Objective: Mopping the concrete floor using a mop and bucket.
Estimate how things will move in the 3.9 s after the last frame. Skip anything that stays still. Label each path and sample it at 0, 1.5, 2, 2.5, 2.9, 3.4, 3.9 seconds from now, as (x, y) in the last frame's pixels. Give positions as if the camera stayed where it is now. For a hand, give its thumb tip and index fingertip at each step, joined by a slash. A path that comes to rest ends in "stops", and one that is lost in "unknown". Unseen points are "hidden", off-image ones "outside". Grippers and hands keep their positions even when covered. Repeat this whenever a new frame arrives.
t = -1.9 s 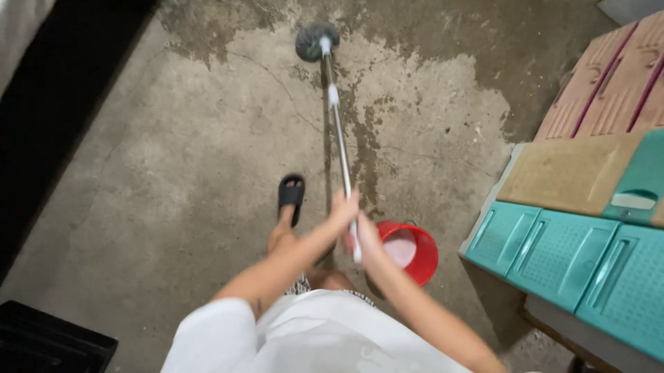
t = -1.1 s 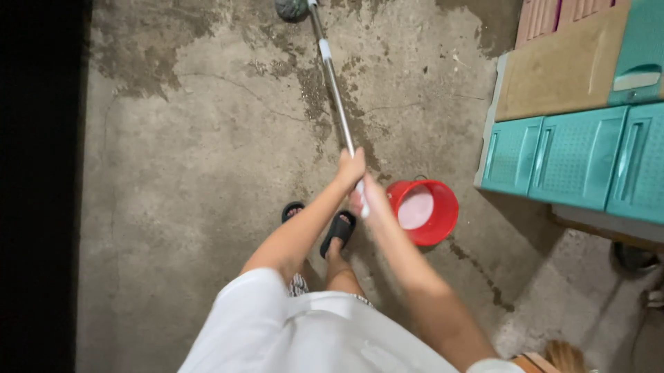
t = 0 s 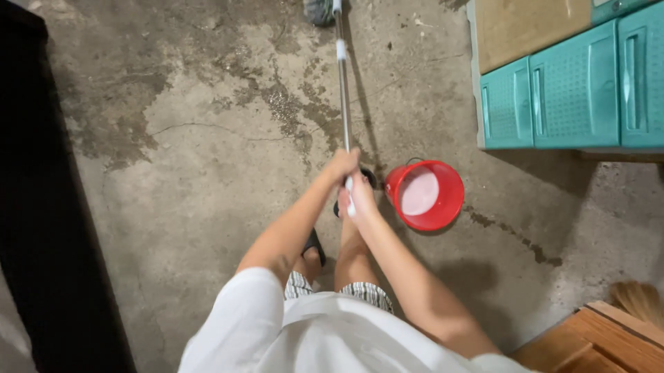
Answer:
mop with steel handle and grey head: (342, 64) (415, 54) (415, 41) (390, 62) (380, 78) (382, 0) outside
left hand: (358, 150)/(354, 162) (402, 167)/(388, 171) (398, 130)/(390, 146) (384, 160)/(382, 181) (381, 181)/(387, 196) (399, 87)/(388, 100) (396, 85)/(380, 61)
right hand: (357, 164)/(349, 185) (408, 183)/(393, 192) (390, 149)/(377, 163) (377, 188)/(372, 193) (379, 207)/(375, 204) (384, 106)/(378, 125) (386, 97)/(386, 108)

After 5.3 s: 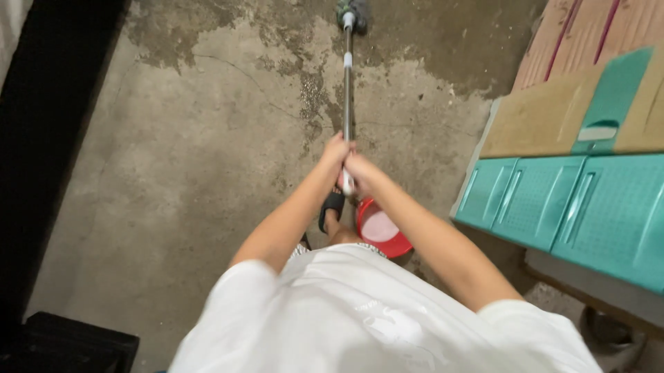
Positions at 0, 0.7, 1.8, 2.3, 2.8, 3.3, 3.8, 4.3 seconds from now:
mop with steel handle and grey head: (349, 73) (329, 76) (282, 27) (301, 62) (253, 91) (192, 75) (188, 84) (168, 96)
left hand: (355, 144)/(348, 128) (359, 157)/(352, 143) (333, 85)/(328, 80) (337, 131)/(331, 125) (310, 158)/(302, 152) (263, 126)/(260, 121) (267, 145)/(255, 138) (250, 145)/(237, 144)
right hand: (341, 151)/(337, 166) (344, 167)/(341, 185) (329, 90)/(329, 113) (324, 149)/(324, 158) (307, 171)/(309, 181) (253, 140)/(257, 156) (255, 160)/(260, 174) (254, 167)/(252, 167)

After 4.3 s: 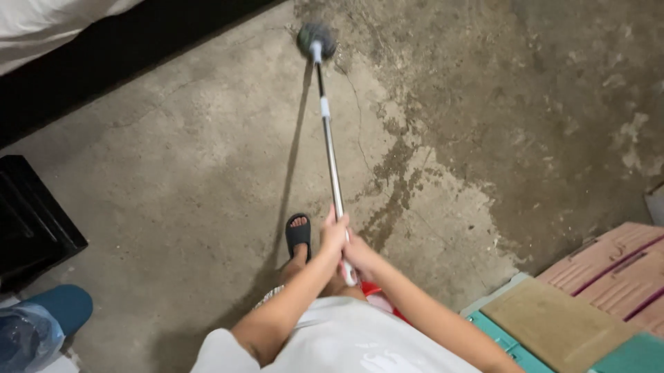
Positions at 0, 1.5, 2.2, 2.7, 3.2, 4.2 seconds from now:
mop with steel handle and grey head: (326, 118) (315, 111) (347, 106) (358, 119) (378, 138) (371, 150)
left hand: (346, 210)/(334, 195) (340, 190)/(336, 186) (356, 179)/(348, 171) (359, 194)/(355, 183) (360, 219)/(356, 201) (355, 178)/(362, 163)
right hand: (339, 237)/(335, 231) (338, 206)/(332, 220) (350, 192)/(346, 210) (355, 206)/(345, 227) (351, 235)/(340, 252) (351, 197)/(330, 210)

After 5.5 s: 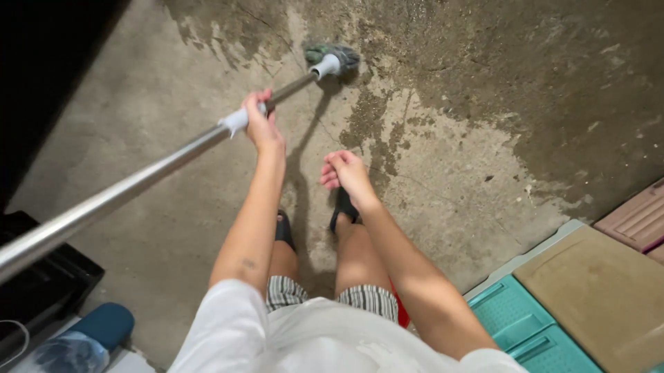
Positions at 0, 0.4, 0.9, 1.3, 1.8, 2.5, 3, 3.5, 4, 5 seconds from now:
mop with steel handle and grey head: (228, 125) (242, 228) (235, 277) (265, 322) (332, 359) (383, 360) outside outside outside outside
left hand: (252, 95)/(256, 97) (271, 212)/(281, 217) (298, 300)/(292, 282) (307, 337)/(297, 327) (366, 351)/(356, 339) (385, 363)/outside outside outside outside outside
right hand: (331, 155)/(326, 160) (358, 184)/(343, 189) (351, 236)/(350, 238) (353, 278)/(343, 277) outside/(408, 369) (416, 368)/(409, 362) (456, 325)/(436, 330) (442, 329)/(433, 333) (459, 361)/(455, 372) (449, 346)/(450, 358)

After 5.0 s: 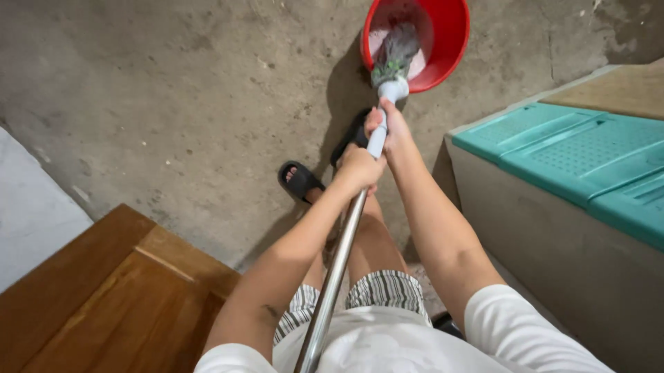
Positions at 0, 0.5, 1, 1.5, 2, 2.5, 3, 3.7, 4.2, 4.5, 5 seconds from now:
mop with steel handle and grey head: (373, 150) (363, 152) (360, 160) (391, 102) (469, 33) (491, 21) (417, 13) outside (491, 0) outside outside
left hand: (384, 155)/(369, 159) (351, 163)/(346, 166) (363, 190)/(355, 190) (392, 124)/(383, 124) (431, 84)/(433, 72) (448, 67)/(441, 49) (334, 62)/(327, 78) (356, 31)/(341, 48) (420, 31)/(406, 46) (428, 11)/(408, 30) (414, 28)/(395, 25)
right hand: (383, 93)/(378, 107) (377, 104)/(375, 117) (410, 89)/(388, 79) (427, 26)/(428, 48) (445, 43)/(433, 49) (453, 31)/(451, 35) (363, 34)/(359, 40) (384, 31)/(371, 30) (436, 15)/(422, 18) (446, 13)/(425, 21) (393, 13)/(368, 14)

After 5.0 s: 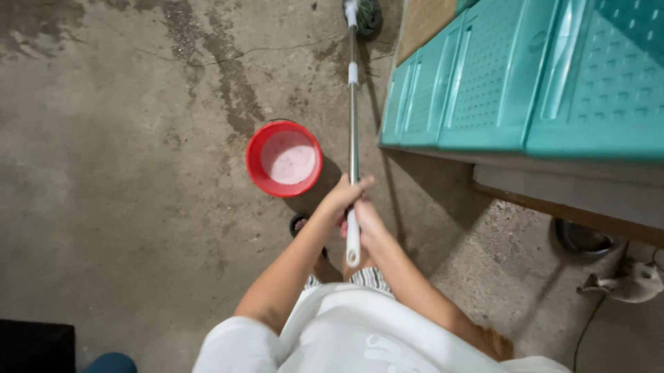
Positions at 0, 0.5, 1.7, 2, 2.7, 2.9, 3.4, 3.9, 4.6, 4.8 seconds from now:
mop with steel handle and grey head: (353, 83) (364, 43) (324, 62) (306, 49) (295, 28) (268, 80) outside outside (246, 13) (240, 52)
left hand: (371, 180)/(359, 181) (367, 124)/(362, 123) (336, 167)/(334, 173) (307, 151)/(309, 151) (303, 127)/(308, 125) (289, 192)/(286, 189) (281, 96)/(275, 99) (313, 91)/(305, 88) (255, 119)/(252, 111) (265, 181)/(254, 170)
right hand: (353, 191)/(343, 209) (361, 121)/(354, 129) (332, 162)/(324, 169) (300, 144)/(292, 159) (294, 128)/(293, 137) (281, 194)/(277, 201) (283, 91)/(275, 103) (308, 72)/(299, 91) (254, 96)/(251, 118) (252, 152)/(251, 175)

